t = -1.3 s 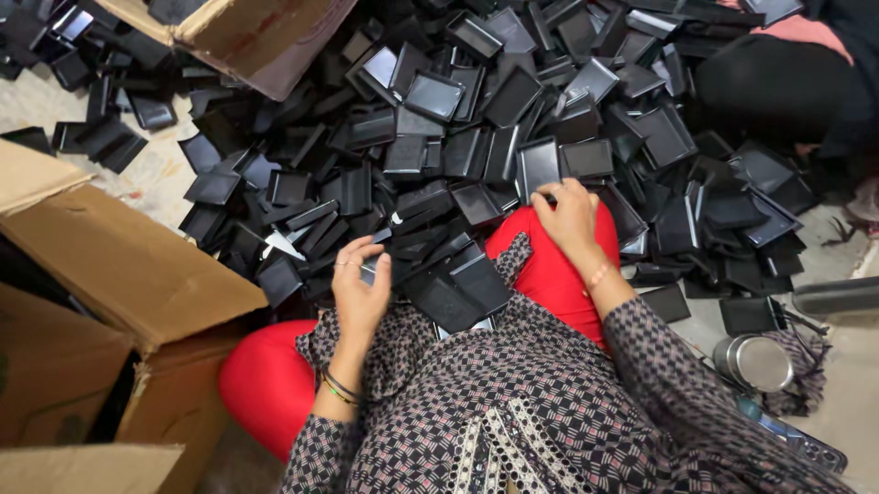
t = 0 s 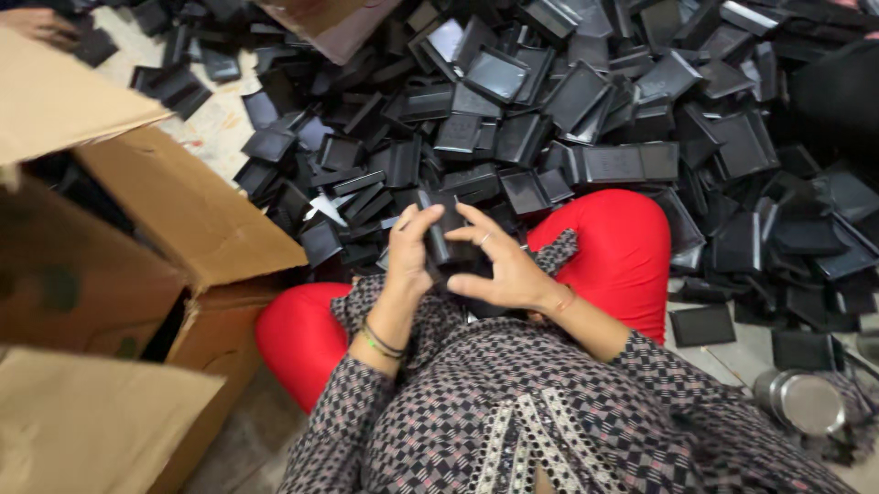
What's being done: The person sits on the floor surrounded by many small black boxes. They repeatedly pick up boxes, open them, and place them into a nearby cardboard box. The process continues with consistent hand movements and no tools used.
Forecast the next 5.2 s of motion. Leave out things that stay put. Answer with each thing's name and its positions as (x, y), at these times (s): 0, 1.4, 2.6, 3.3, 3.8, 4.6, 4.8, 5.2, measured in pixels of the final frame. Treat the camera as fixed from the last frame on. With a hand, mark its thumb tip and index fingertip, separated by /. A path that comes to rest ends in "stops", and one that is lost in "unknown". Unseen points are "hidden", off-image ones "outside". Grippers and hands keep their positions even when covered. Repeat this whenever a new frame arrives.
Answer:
black plastic case half: (453, 231) (441, 253) hidden hidden hidden hidden hidden hidden
black plastic case half: (523, 192) (523, 192) (526, 190) (397, 268) (385, 307) (423, 237) (421, 228) (426, 228)
black plastic case half: hidden hidden hidden hidden (423, 179) (436, 235) stops
left hand: (435, 209)/(436, 207) (426, 229)/(415, 201) outside/(309, 3) (396, 256)/(383, 235) (363, 268)/(360, 262) (391, 211)/(408, 194) (425, 213)/(408, 192) (417, 215)/(402, 188)
right hand: (457, 282)/(453, 241) (453, 253)/(443, 224) (543, 185)/(551, 177) (415, 287)/(415, 288) (432, 202)/(434, 185) (434, 263)/(434, 225) (439, 264)/(439, 224) (450, 236)/(442, 221)

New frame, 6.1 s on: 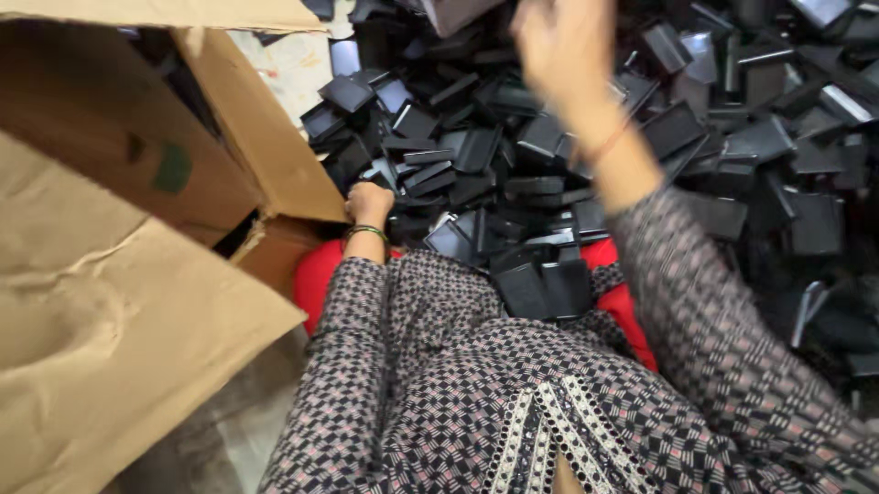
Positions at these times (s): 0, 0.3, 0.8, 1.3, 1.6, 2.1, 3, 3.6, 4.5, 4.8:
black plastic case half: (378, 178) (382, 179) (449, 266) (469, 305) (456, 254) (479, 231) hidden hidden hidden hidden
black plastic case half: hidden hidden hidden hidden (554, 188) (490, 230) hidden hidden hidden hidden
black plastic case half: hidden hidden hidden hidden hidden hidden hidden (452, 208) (483, 213) (485, 212)
black plastic case half: hidden hidden hidden hidden hidden hidden hidden hidden (517, 206) (497, 212)
left hand: (385, 190)/(365, 188) (383, 182)/(373, 178) (457, 239)/(491, 235) (468, 286)/(505, 260) (427, 202)/(471, 198) (435, 185)/(476, 184) (409, 186)/(426, 194) (455, 199)/(442, 175) (479, 168)/(500, 182) (439, 159)/(481, 156)

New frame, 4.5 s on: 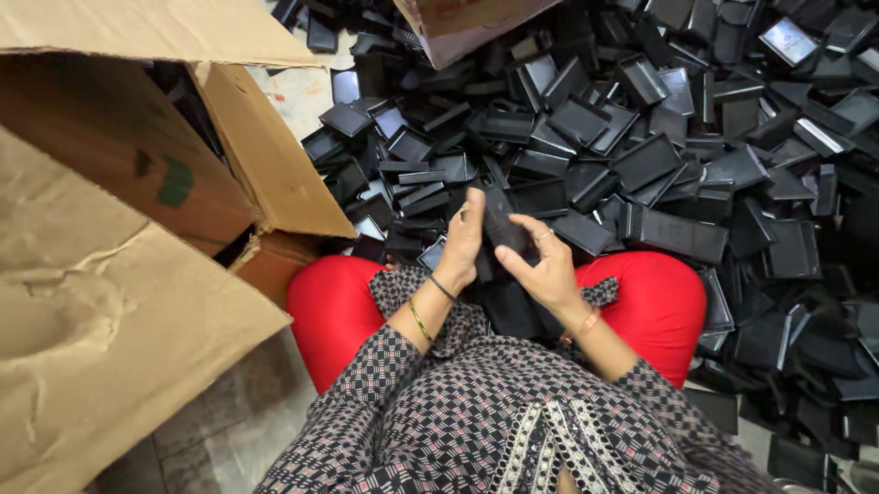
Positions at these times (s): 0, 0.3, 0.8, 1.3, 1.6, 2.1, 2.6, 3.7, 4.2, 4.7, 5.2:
black plastic case half: (474, 233) (475, 232) (488, 243) hidden hidden hidden hidden hidden hidden hidden hidden
black plastic case half: (505, 226) (486, 232) (493, 245) hidden hidden hidden hidden hidden hidden hidden hidden
black plastic case half: hidden hidden hidden hidden (469, 205) (458, 233) (466, 258) (486, 242) hidden hidden hidden
black plastic case half: hidden hidden hidden hidden hidden hidden (503, 221) (489, 239) hidden hidden hidden
black plastic case half: hidden hidden hidden hidden hidden hidden hidden hidden hidden (493, 234) (434, 256)
left hand: (470, 190)/(491, 205) (431, 182)/(472, 179) (456, 194)/(455, 219) (386, 184)/(420, 186) (402, 189)/(440, 204) (446, 202)/(457, 201) (464, 206)/(476, 211) (453, 193)/(467, 217) (426, 200)/(453, 205) (478, 225)/(457, 206) (422, 220)/(435, 210)
right hand: (502, 251)/(513, 217) (481, 261)/(491, 223) (492, 265)/(498, 251) unknown

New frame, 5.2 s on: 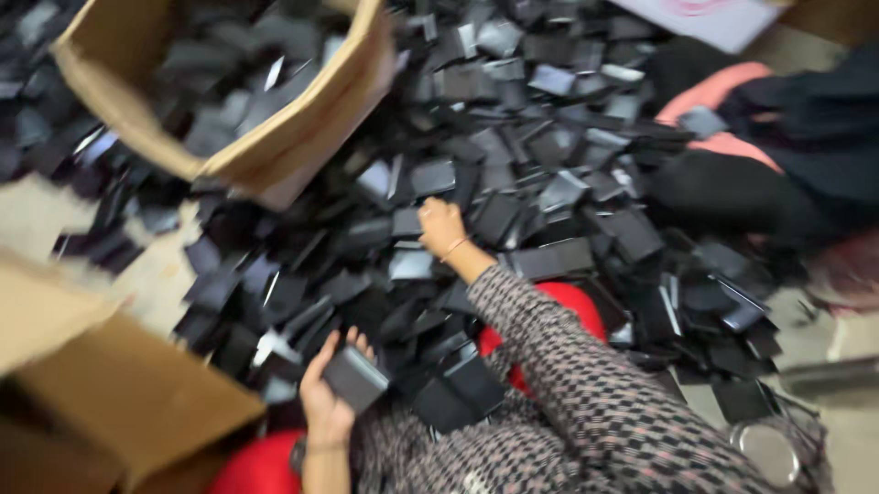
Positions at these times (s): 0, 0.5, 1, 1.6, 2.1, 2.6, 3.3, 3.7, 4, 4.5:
black plastic case half: (354, 379) (367, 369) (404, 396) (368, 383) (374, 381) (396, 355) hidden hidden hidden hidden
black plastic case half: hidden hidden (409, 336) (378, 376) (379, 379) (398, 353) hidden hidden hidden hidden
black plastic case half: hidden hidden hidden hidden hidden hidden hidden (407, 276) (382, 360) (395, 368)
left hand: (327, 350)/(337, 333) (348, 346)/(349, 332) (391, 341)/(405, 337) (303, 356)/(347, 335) (364, 359)/(343, 335) (371, 345)/(366, 335) (336, 344)/(350, 337) (366, 346)/(365, 340) (361, 336)/(347, 321) (338, 333)/(381, 319)
right hand: (421, 238)/(420, 216) (442, 232)/(442, 223) (438, 318)/(429, 314) (392, 414)/(385, 364) (391, 413)/(382, 367) (417, 359)/(410, 333) (366, 137)/(374, 134) (418, 286)/(421, 285) (422, 345)/(422, 335) (414, 344)/(411, 317)

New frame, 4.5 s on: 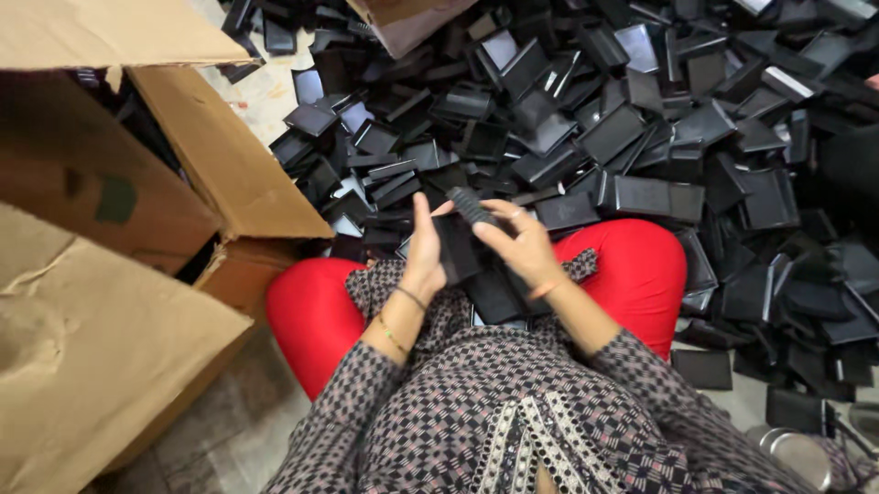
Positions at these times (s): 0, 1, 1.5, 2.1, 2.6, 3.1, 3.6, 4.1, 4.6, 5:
black plastic case half: (474, 213) (460, 251) (457, 246) hidden hidden hidden hidden hidden hidden hidden
black plastic case half: hidden hidden hidden hidden (465, 176) (403, 226) (433, 240) (440, 247) hidden hidden
black plastic case half: hidden hidden hidden hidden hidden (474, 220) (447, 230) (443, 246) hidden hidden
left hand: (414, 197)/(456, 201) (417, 201)/(457, 210) (412, 204)/(423, 225) (377, 223)/(400, 223) (414, 231)/(419, 232) (384, 198)/(385, 181) (390, 199)/(439, 198) (388, 204)/(418, 222) (371, 205)/(405, 201) (413, 219)/(424, 220)
right hand: (483, 230)/(488, 205) (454, 290)/(460, 244) (467, 263)/(469, 247) (450, 69)/(462, 62) (486, 184)/(492, 181) (471, 220)/(477, 191) (452, 262)/(450, 226) (459, 271)/(463, 241) (444, 87)/(458, 73) (455, 193)/(459, 182)

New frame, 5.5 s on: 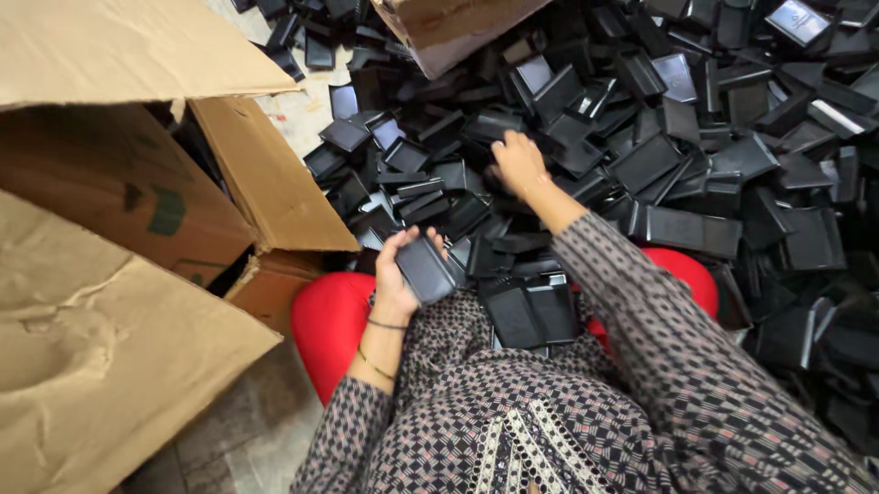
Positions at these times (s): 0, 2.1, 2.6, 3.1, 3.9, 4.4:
black plastic case half: (426, 269) (468, 216) hidden hidden hidden hidden
black plastic case half: hidden hidden hidden (487, 238) (460, 283) (471, 269)
black plastic case half: hidden hidden hidden hidden (492, 218) (495, 243)
left hand: (401, 234)/(415, 231) (421, 206)/(429, 205) (402, 235)/(422, 236) (441, 228)/(450, 226) (444, 229)/(456, 240) (465, 224)/(496, 229)
right hand: (494, 170)/(496, 149) (489, 243)/(504, 212) (464, 249)/(477, 220) (516, 235)/(513, 224) (523, 208)/(514, 204) (489, 251)/(506, 204)

